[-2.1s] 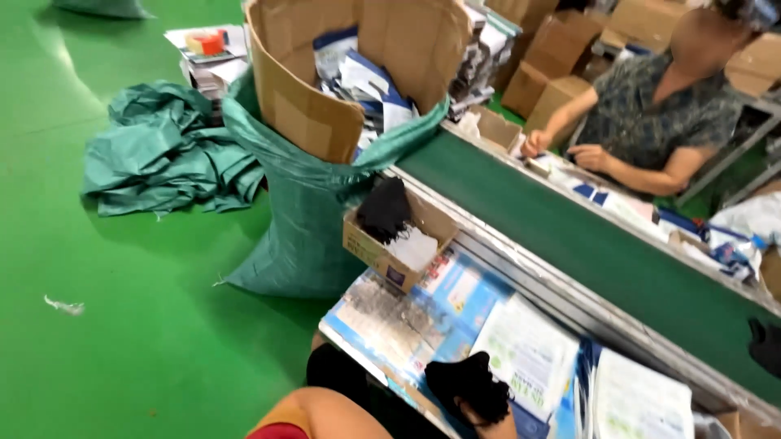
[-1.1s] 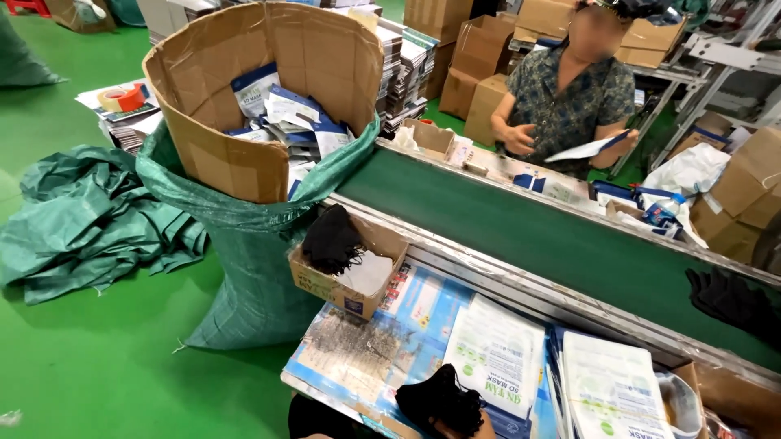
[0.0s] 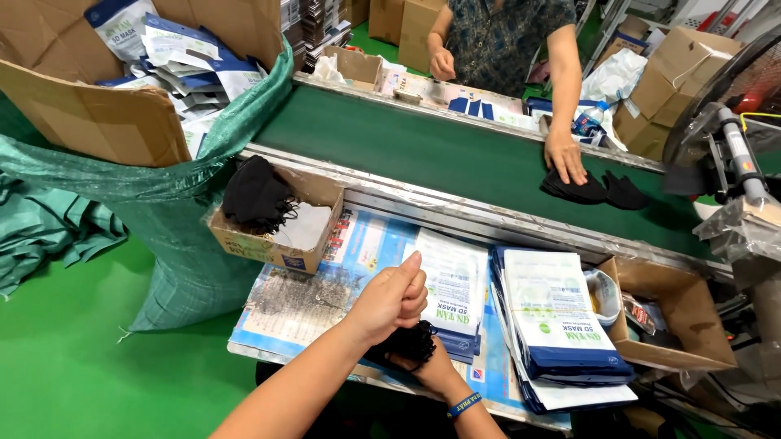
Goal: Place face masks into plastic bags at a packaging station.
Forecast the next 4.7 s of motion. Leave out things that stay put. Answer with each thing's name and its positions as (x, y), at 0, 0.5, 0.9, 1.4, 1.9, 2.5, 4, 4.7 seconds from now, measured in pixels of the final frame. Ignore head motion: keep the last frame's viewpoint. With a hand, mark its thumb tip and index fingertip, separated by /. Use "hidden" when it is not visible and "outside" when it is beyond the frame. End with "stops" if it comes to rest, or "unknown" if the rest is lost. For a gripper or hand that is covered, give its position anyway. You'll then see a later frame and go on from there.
stack of black face masks: (406, 344) (403, 334) (397, 351) (427, 419) (422, 402) (391, 331) hidden hidden
white and blue mask bag: (449, 290) (449, 290) (449, 290) (449, 290) (440, 291) (430, 309) (449, 378) (462, 373)
left hand: (413, 254)/(398, 294) (415, 275)/(398, 274) (388, 359)/(393, 342) (423, 418)/(421, 397) (419, 404)/(425, 371) (403, 323)/(402, 318) (428, 372)/(423, 360) (446, 351)/(432, 347)
right hand: (389, 358)/(389, 342) (394, 355)/(395, 337) (417, 381)/(415, 357) (448, 358)/(445, 347) (435, 319)/(425, 314) (408, 344)/(412, 306) (466, 358)/(466, 355) (484, 346)/(483, 351)

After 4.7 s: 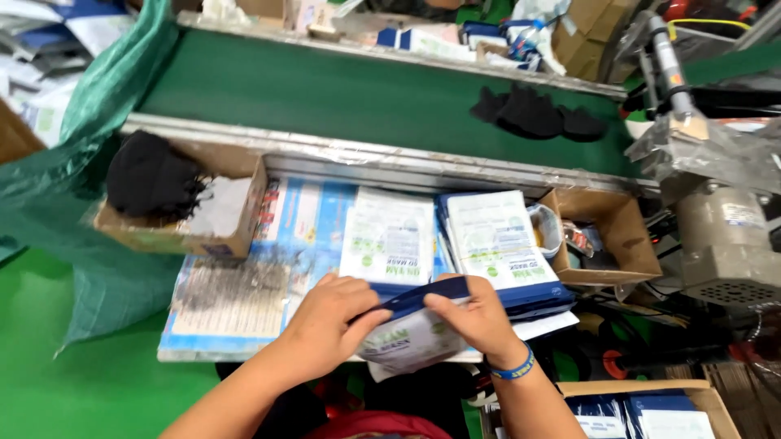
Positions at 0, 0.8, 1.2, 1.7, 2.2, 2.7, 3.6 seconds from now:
white and blue mask bag: (412, 327) outside outside outside hidden hidden hidden
stack of black face masks: (519, 112) (451, 87) (357, 89) (367, 122) (309, 321) (305, 349) (335, 384)
left hand: (385, 317)/(369, 316) (263, 230)/(267, 221) (359, 112)/(322, 123) (361, 152)/(334, 101) (329, 333)/(305, 273) (330, 348)/(321, 301) (349, 368)/(352, 328)
right hand: (429, 299)/(429, 304) (451, 117)/(467, 106) (372, 131)/(379, 118) (407, 137)/(408, 130) (346, 337)/(340, 304) (336, 363)/(347, 289) (388, 313)/(387, 306)

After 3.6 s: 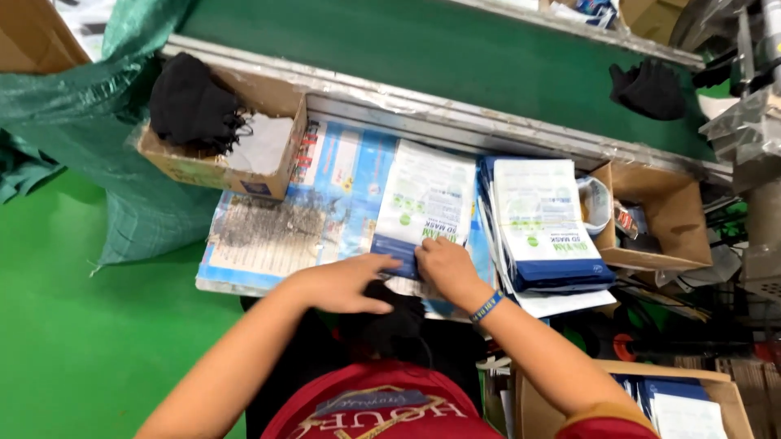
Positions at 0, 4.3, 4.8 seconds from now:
white and blue mask bag: (425, 207) (176, 9) outside
left hand: (383, 309)/(387, 273) (164, 114)/(197, 145) (286, 234)/(267, 210)

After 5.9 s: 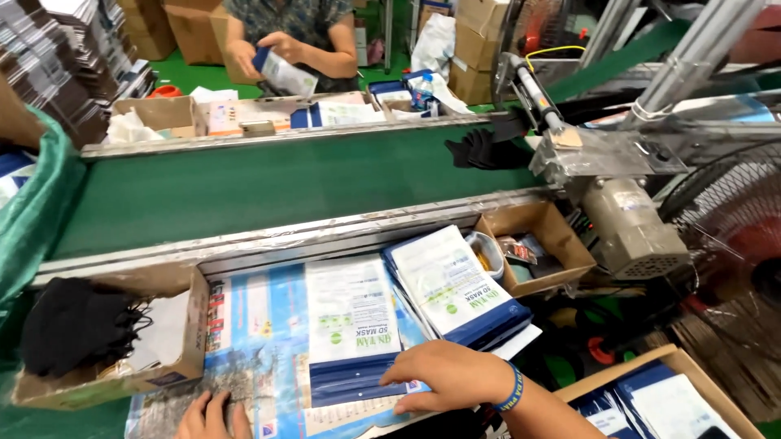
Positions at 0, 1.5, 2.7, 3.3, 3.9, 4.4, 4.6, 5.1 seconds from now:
stack of black face masks: (486, 150) (301, 186) (265, 334) (281, 414) outside (357, 438) outside outside
white and blue mask bag: (351, 320) (351, 320) (351, 320) (351, 320) (351, 320) (351, 320) (351, 320) (352, 336)
left hand: (237, 404)/(222, 395) (260, 334)/(247, 315) (274, 347)/(219, 296) (299, 421)/(265, 385) outside/(293, 425) (360, 438)/(351, 377) (373, 432)/(364, 399) (315, 418)/(324, 386)
right hand: (399, 412)/(386, 385) (310, 211)/(322, 192) (303, 353)/(280, 298) (310, 418)/(294, 380) outside/(306, 435) (363, 375)/(366, 369) (361, 355)/(361, 347) (354, 363)/(338, 365)

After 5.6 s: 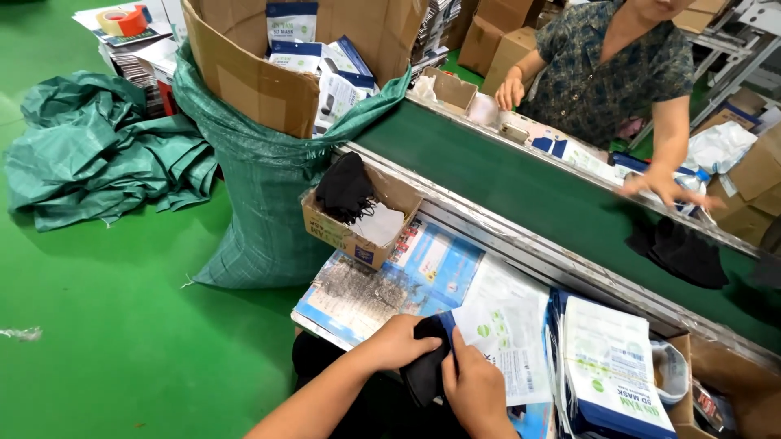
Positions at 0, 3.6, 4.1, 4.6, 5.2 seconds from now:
white and blue mask bag: (498, 348) (377, 41) (316, 52) (316, 52) hidden
left hand: (437, 344)/(442, 335) (400, 237)/(405, 246) (390, 318)/(385, 293) (378, 325)/(376, 307) (379, 326)/(374, 321)

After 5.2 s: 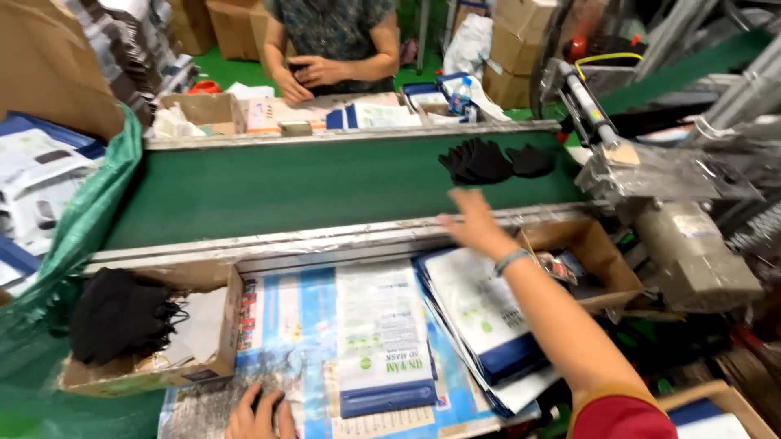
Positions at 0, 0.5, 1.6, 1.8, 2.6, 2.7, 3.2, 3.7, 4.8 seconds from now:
stack of black face masks: (476, 161) (356, 194) (350, 318) (327, 402) outside outside (317, 430) outside outside
white and blue mask bag: (383, 338) (383, 338) (383, 338) (383, 338) (383, 338) (383, 338) (383, 338) (383, 338) (399, 359)
left hand: (284, 401)/(276, 397) (294, 373)/(281, 361) (337, 362)/(277, 278) (331, 419)/(316, 384) outside/(299, 399) outside/(300, 394) (317, 431)/(298, 383) outside/(314, 434) outside
right hand: (440, 219)/(451, 191) (372, 206)/(384, 194) (390, 321)/(382, 307) (356, 412)/(338, 375) outside/(333, 418) outside/(324, 409) (325, 425)/(335, 403) outside (388, 399)/(376, 395)

